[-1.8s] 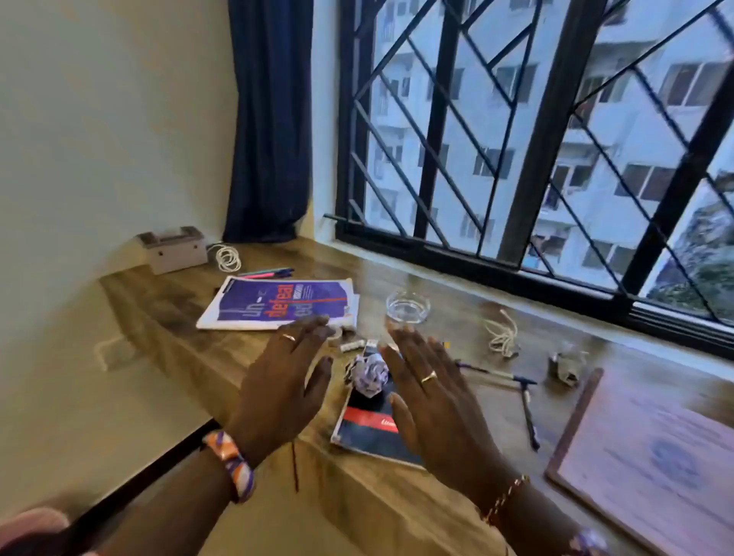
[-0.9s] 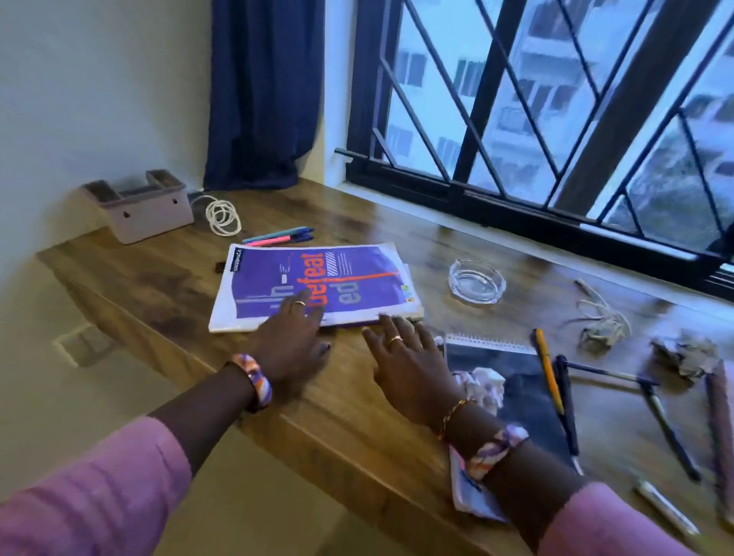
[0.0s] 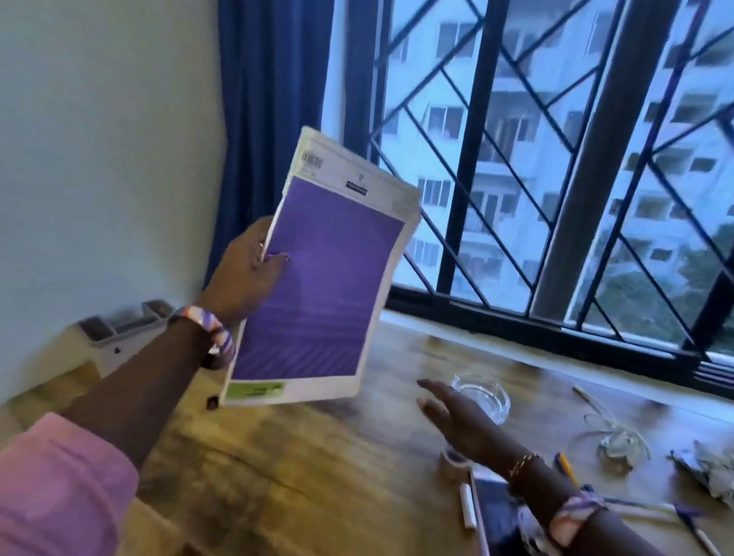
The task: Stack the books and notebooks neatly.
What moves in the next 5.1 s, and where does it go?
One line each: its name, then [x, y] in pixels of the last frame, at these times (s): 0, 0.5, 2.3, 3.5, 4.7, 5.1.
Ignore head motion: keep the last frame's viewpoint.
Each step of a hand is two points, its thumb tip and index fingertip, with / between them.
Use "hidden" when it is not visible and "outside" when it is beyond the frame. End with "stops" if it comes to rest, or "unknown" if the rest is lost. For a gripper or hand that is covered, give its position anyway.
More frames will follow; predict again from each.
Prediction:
purple and white notebook: [325, 275] [356, 344] hidden [318, 543] stops
pink record book: hidden hidden outside [339, 403] [349, 446] [360, 514]
left hand: [294, 256]/[302, 221] [275, 323]/[285, 310] outside [279, 395]/[290, 393] [287, 437]/[279, 434] [474, 505]/[447, 480]
right hand: [417, 383]/[415, 380] [393, 340]/[387, 322] outside [413, 407]/[412, 404] [415, 454]/[416, 429] outside/[515, 508]

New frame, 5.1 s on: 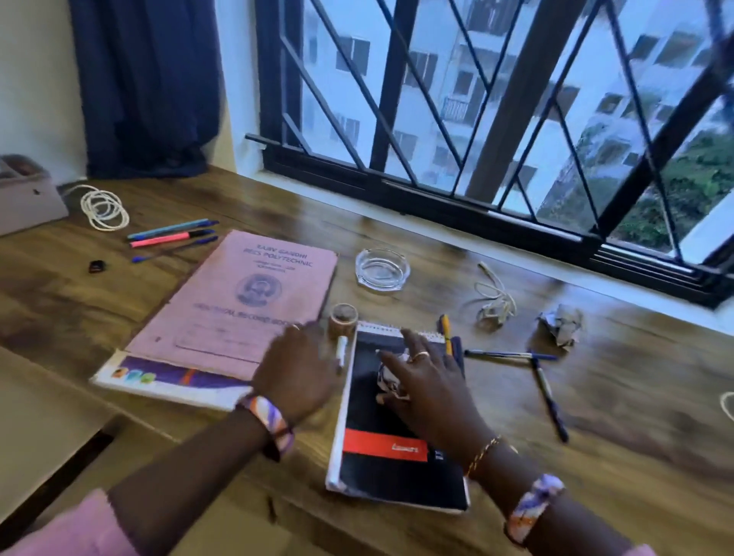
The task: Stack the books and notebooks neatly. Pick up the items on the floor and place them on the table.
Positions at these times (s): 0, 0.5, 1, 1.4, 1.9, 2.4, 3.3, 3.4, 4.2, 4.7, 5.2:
black spiral notepad: [396, 422] [429, 414] [405, 376] [277, 284] [258, 275] [248, 284] [238, 282] [237, 283] [223, 282] stops
crumpled white paper ball: [392, 378] [458, 383] [472, 344] [456, 334] [436, 323] stops
left hand: [335, 351]/[320, 333] [419, 397]/[397, 395] [372, 356]/[389, 350] [240, 271]/[258, 248] [198, 256]/[210, 244] [215, 263]/[196, 270] [206, 272]/[195, 285] [203, 273]/[197, 283] [267, 399]/[269, 362] outside outside
right hand: [384, 404]/[381, 355] [460, 403]/[456, 374] [471, 355]/[470, 325] [373, 304]/[394, 269] [278, 269]/[273, 264] [280, 290]/[312, 283] [261, 287]/[288, 269] [261, 288]/[287, 267] [321, 458]/[312, 421] outside outside

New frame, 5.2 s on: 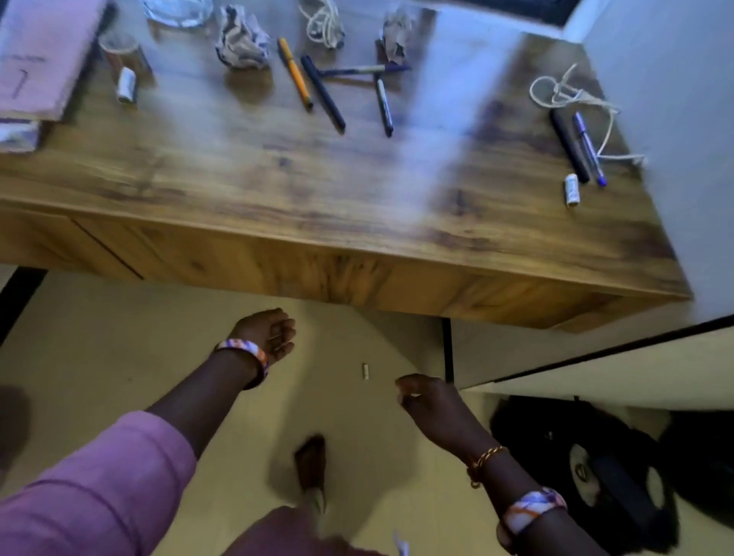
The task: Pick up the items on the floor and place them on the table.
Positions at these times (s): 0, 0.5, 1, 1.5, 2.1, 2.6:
white battery: [366, 370] [366, 370] [358, 395] [348, 425] [197, 371] [205, 92]
left hand: [285, 314]/[290, 318] [340, 399]/[343, 402] [357, 385]/[356, 383] [326, 418]/[329, 417] [185, 345]/[172, 354] [139, 95]/[138, 86]
right hand: [398, 396]/[391, 399] [390, 447]/[384, 440] [393, 380]/[396, 361] [346, 425]/[342, 416] [180, 377]/[177, 368] [205, 88]/[216, 98]

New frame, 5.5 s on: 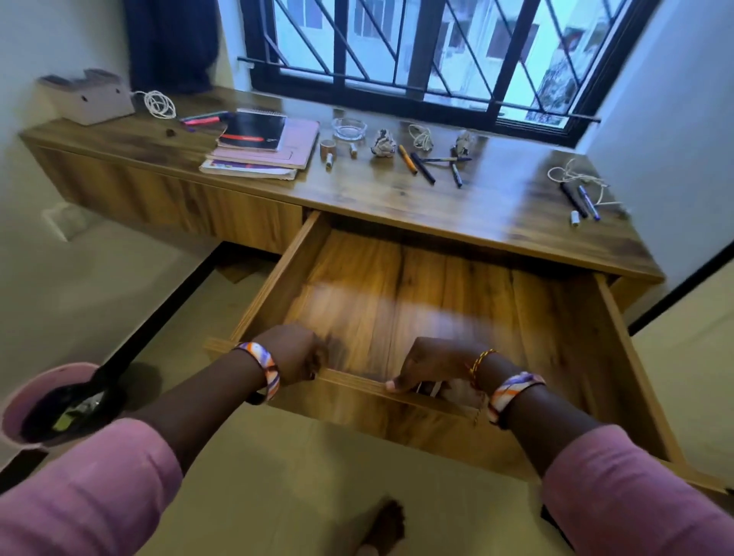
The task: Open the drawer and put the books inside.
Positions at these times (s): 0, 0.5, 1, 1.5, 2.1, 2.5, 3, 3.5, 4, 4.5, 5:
purple and white notebook: [247, 170] [247, 170] [247, 170] [247, 170] [243, 173] [223, 191] [293, 257] [330, 401] [326, 278] [320, 283] [320, 283]
pink record book: [287, 147] [287, 147] [287, 147] [287, 147] [286, 153] [268, 171] [342, 209] [386, 353] [363, 376] [371, 365] [364, 368]
black spiral notepad: [252, 130] [252, 130] [252, 130] [252, 130] [245, 127] [222, 139] [272, 164] [328, 308] [304, 348] [301, 354] [279, 369]
wooden drawer: [442, 332] [436, 373] [445, 375] stops
left hand: [310, 365]/[325, 359] [286, 452]/[295, 441] [273, 336]/[278, 340] [193, 178]/[200, 181] [229, 121]/[225, 143] [206, 148]/[205, 155] [248, 192]/[253, 191] [308, 327]/[305, 326] [269, 377]/[258, 372] [285, 416]/[270, 403] [257, 441]/[271, 412]

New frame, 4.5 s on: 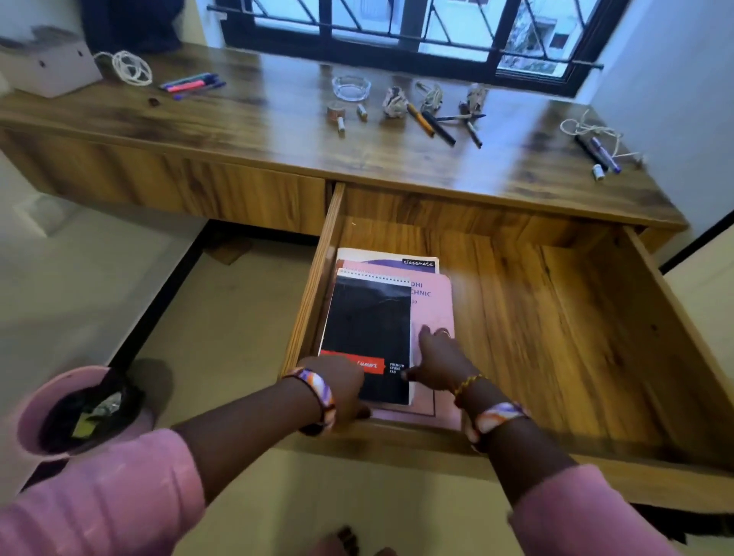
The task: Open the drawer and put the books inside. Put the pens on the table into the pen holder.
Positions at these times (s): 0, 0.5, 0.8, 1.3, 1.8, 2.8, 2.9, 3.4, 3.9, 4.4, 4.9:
pink record book: [427, 338] [421, 342] [421, 348] [422, 312] [422, 312] hidden hidden hidden hidden hidden hidden
black spiral notepad: [369, 336] [355, 354] [355, 354] [355, 354] [355, 354] hidden hidden hidden hidden hidden hidden
wooden drawer: [505, 338] [505, 338] [501, 343] [489, 322] [490, 253] [458, 207] [449, 202] [449, 202] [449, 202] hidden hidden
beige pen with blue cap: [460, 117] [460, 117] [460, 117] [460, 117] [460, 117] [460, 117] [460, 117] [460, 117] [460, 117] [478, 101] [328, 34]
beige and black pen with blue cap: [474, 134] [474, 134] [474, 134] [474, 134] [474, 134] [474, 134] [474, 134] [474, 134] [474, 134] [476, 121] [374, 71]
left hand: [369, 400]/[345, 389] [351, 428]/[355, 398] [368, 434]/[352, 405] [371, 385]/[347, 370] [382, 261]/[387, 229] [391, 201]/[386, 171] [408, 180]/[389, 168] [417, 156]/[407, 161] [433, 145]/[427, 147] [457, 101]/[460, 101] [336, 53]/[337, 37]
right hand: [401, 374]/[423, 326] [426, 390]/[435, 376] [429, 404]/[431, 384] [405, 399]/[432, 393] [409, 261]/[431, 210] [411, 197]/[422, 179] [412, 201]/[422, 181] [404, 158]/[423, 169] [441, 147]/[453, 159] [478, 125]/[481, 124] [376, 75]/[371, 71]

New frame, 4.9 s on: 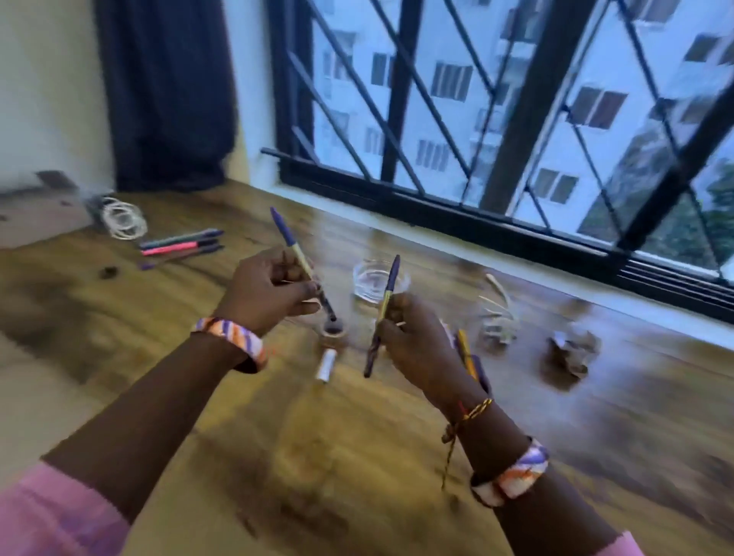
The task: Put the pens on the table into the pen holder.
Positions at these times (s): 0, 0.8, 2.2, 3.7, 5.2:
beige pen with blue cap: [303, 263] outside outside stops
beige and black pen with blue cap: [382, 315] [12, 181] outside stops
teal pen: [180, 235] [180, 235] [180, 235] outside hidden
light blue pen with dark blue cap: [183, 238] [183, 238] [183, 238] outside hidden
pink pen with black cap: [175, 246] [175, 246] [175, 246] hidden [100, 172]
thin blue ballpoint pen: [181, 257] [181, 257] [181, 257] [181, 257] [136, 223]
left hand: [313, 289]/[309, 276] outside [30, 158]/[31, 147] outside [96, 183]/[94, 180]
right hand: [383, 322]/[375, 316] [14, 181]/outside [85, 189]/[76, 175] outside [160, 223]/[154, 224]

